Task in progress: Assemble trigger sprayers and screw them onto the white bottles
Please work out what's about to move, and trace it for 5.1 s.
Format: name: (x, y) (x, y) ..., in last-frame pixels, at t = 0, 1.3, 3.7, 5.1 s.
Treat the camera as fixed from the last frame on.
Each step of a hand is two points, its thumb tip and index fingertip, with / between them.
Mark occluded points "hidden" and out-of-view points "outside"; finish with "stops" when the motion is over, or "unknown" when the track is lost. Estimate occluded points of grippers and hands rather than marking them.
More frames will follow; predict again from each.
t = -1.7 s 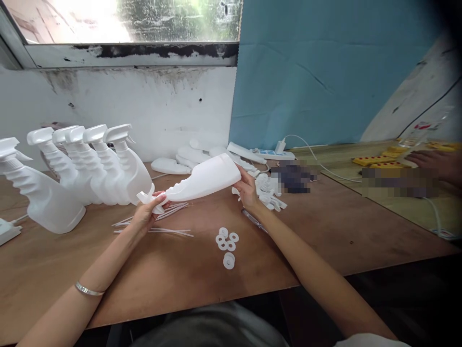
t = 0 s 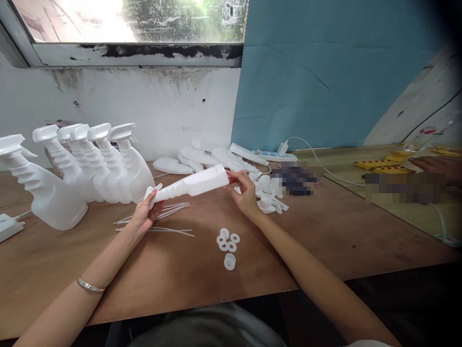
white spray bottle with trigger: (193, 184) (200, 183) (182, 203) (184, 203)
left hand: (157, 191)/(158, 190) (164, 196)/(162, 191) (169, 205)/(160, 182) (172, 206)/(171, 194)
right hand: (225, 186)/(226, 173) (231, 184)/(232, 169) (215, 190)/(210, 193) (214, 190)/(209, 195)

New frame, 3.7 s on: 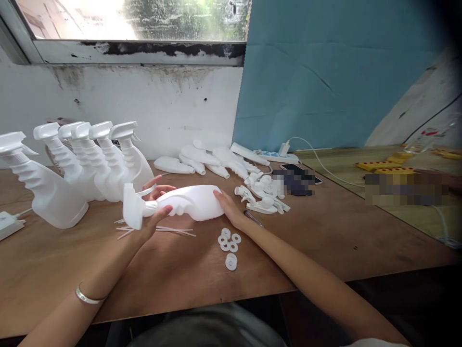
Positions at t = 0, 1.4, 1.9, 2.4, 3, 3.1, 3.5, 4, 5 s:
white spray bottle with trigger: (184, 202) (186, 203) (178, 213) (98, 185) (59, 190) (59, 190) (57, 188) (60, 192) (60, 192)
left hand: (171, 205)/(161, 181) (174, 205)/(172, 194) unknown
right hand: (216, 190)/(211, 192) (216, 189)/(210, 194) (215, 191)/(207, 189) (214, 191)/(205, 189) (212, 193)/(205, 193) (211, 194)/(205, 194) (210, 195)/(205, 195) (209, 195)/(204, 196) (223, 200)/(220, 195)

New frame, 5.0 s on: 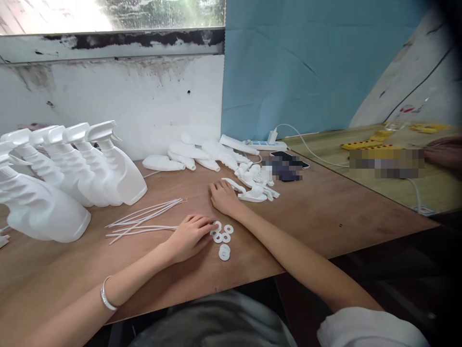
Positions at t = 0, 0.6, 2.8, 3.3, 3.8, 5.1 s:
white trigger sprayer head: (232, 185) (204, 196) (189, 207) (190, 208) (187, 212) (187, 217)
white ring washer: (214, 232) (202, 216) hidden hidden hidden hidden
left hand: (211, 236)/(220, 228) (199, 217)/(198, 219) unknown
right hand: (214, 194)/(211, 189) (211, 200)/(200, 192) (191, 211)/(192, 206) (191, 213)/(192, 209) unknown

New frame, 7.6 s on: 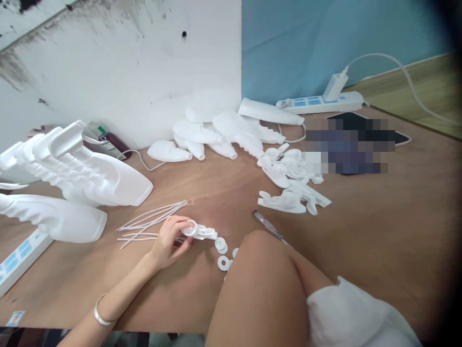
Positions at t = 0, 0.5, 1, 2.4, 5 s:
white trigger sprayer head: (199, 231) (199, 229) (196, 233) (193, 250) (176, 251)
thin white dip tube: hidden hidden hidden (140, 249) (191, 232)
left hand: (188, 235)/(193, 227) (189, 234)/(192, 225) (196, 242)/(197, 233) unknown

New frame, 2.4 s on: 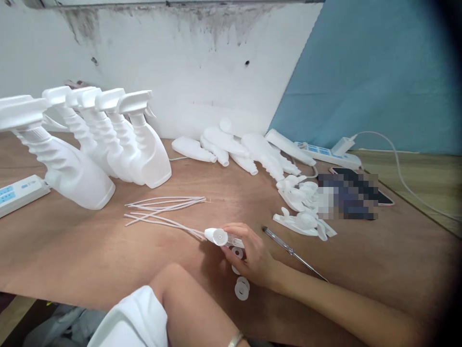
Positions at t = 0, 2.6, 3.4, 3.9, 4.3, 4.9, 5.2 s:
white trigger sprayer head: (222, 238) (208, 235) (218, 226) (225, 224) (224, 217) stops
thin white dip tube: (167, 224) (239, 216) (260, 211) (272, 205) (267, 200) stops
right hand: (228, 244)/(225, 231) (210, 239)/(209, 249) (224, 219)/(218, 224) (237, 209)/(230, 211) (239, 207)/(235, 208) (244, 207)/(243, 209) (246, 208)/(245, 211)

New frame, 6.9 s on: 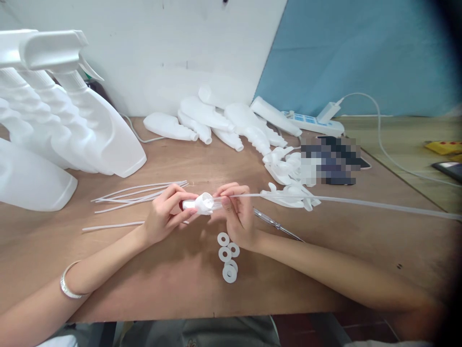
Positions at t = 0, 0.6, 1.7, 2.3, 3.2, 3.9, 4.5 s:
white trigger sprayer head: (202, 204) (203, 207) (202, 209) (201, 210) (194, 214) stops
thin white dip tube: (307, 198) (297, 178) (287, 169) (297, 173) (224, 234) (163, 202) (146, 196)
left hand: (194, 208)/(198, 198) (197, 217)/(197, 205) (199, 223)/(197, 209) (200, 224)/(197, 209) (204, 224)/(206, 212) (204, 222)/(199, 219) (202, 221)/(197, 220)
right hand: (226, 199)/(225, 198) (222, 200)/(224, 195) (218, 198)/(220, 194) (215, 202)/(217, 200) (199, 212)/(198, 214) (199, 207)/(202, 212) (193, 211)/(194, 217)

